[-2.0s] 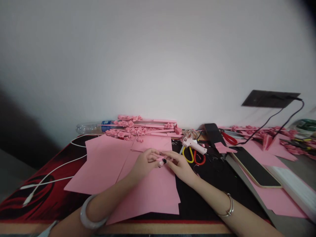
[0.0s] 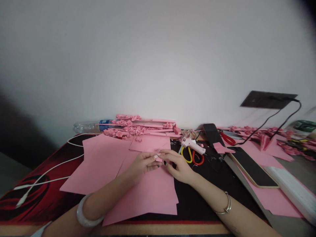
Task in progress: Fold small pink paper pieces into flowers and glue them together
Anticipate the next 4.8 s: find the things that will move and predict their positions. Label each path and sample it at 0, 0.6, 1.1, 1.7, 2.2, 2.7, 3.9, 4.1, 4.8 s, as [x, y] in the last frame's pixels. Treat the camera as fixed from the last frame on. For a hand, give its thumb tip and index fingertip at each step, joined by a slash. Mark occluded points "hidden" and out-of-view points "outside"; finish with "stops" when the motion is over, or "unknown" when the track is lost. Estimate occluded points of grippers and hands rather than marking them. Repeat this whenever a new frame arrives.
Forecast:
small folded pink paper piece: [159, 159] [159, 158] [161, 168] [160, 165] [160, 162] [160, 163] [161, 161] [160, 161] [162, 162]
left hand: [158, 156]/[161, 157] [162, 162]/[159, 161] [167, 171]/[162, 170] [164, 166]/[161, 166] [164, 164]/[162, 168] [165, 167]/[163, 173] [162, 160]/[162, 164] [161, 158]/[162, 162] [162, 161]/[164, 167]
right hand: [168, 164]/[158, 158] [167, 158]/[161, 152] [164, 164]/[169, 171] [165, 162]/[157, 158] [165, 161]/[157, 156] [162, 164]/[161, 165] [166, 159]/[161, 163] [165, 161]/[159, 161] [164, 158]/[167, 163]

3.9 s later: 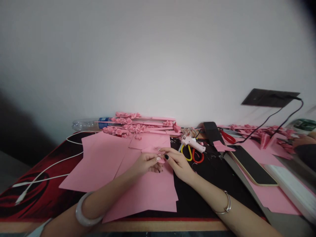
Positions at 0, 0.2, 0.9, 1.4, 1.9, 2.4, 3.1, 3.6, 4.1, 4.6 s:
small folded pink paper piece: [161, 159] [160, 159] [162, 161] [162, 167] [160, 160] stops
left hand: [162, 158]/[162, 163] [161, 156]/[162, 160] [162, 159]/[164, 165] [164, 171]/[163, 169] [164, 163]/[157, 165] stops
right hand: [166, 157]/[161, 161] [165, 159]/[159, 159] [164, 156]/[167, 161] [163, 163]/[167, 170] [166, 156]/[165, 157] [169, 156]/[160, 157] [169, 157]/[160, 158] [168, 158]/[158, 161] [167, 161]/[159, 162] [169, 157]/[159, 160]

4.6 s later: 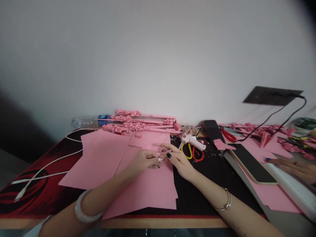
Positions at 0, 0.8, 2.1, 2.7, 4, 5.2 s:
small folded pink paper piece: [160, 157] [161, 167] [161, 164] [161, 156] [159, 156] [163, 166]
left hand: [163, 159]/[164, 159] [164, 171]/[166, 171] [160, 171]/[161, 170] [163, 158]/[164, 159] [160, 154]/[162, 157] [166, 167]/[166, 171]
right hand: [169, 155]/[159, 158] [163, 163]/[167, 170] [163, 166]/[167, 169] [164, 155]/[167, 165] [166, 161]/[158, 153] [163, 161]/[168, 168]

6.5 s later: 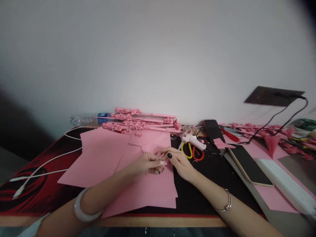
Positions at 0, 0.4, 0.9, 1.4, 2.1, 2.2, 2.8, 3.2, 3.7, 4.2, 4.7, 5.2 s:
small folded pink paper piece: [163, 162] [163, 161] [163, 161] [160, 156] [158, 154] [158, 154] [161, 162] [161, 163] [161, 157] stops
left hand: [166, 162]/[164, 167] [165, 161]/[163, 167] [166, 162]/[163, 167] [162, 154]/[161, 161] [162, 154]/[161, 157] [161, 154]/[161, 157] [163, 162]/[161, 168] [158, 161]/[160, 165] [160, 157]/[162, 158] [159, 158]/[161, 157] [159, 160]/[159, 161] [159, 158]/[158, 156]
right hand: [170, 155]/[160, 162] [170, 152]/[162, 160] [164, 154]/[168, 162] [170, 148]/[160, 157] [166, 158]/[157, 151] [166, 158]/[157, 151] [165, 159]/[167, 166] [165, 159]/[166, 165] [166, 157]/[163, 159] [166, 156]/[162, 159] [166, 159]/[160, 163] [166, 158]/[160, 162]

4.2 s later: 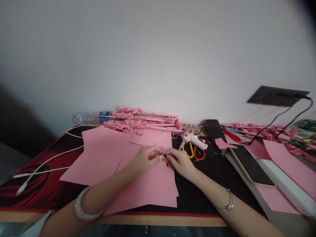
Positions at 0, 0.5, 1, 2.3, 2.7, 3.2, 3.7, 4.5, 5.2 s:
left hand: [160, 157]/[162, 156] [161, 159]/[160, 160] [160, 157]/[159, 155] [159, 160]/[159, 162] [160, 163]/[160, 163] [159, 163]/[160, 164] [161, 165]/[161, 164] [161, 165]/[160, 164] [160, 161]/[162, 163]
right hand: [167, 155]/[164, 158] [167, 158]/[162, 162] [168, 158]/[161, 161] [166, 158]/[169, 164] [167, 159]/[170, 165] [167, 162]/[168, 166] stops

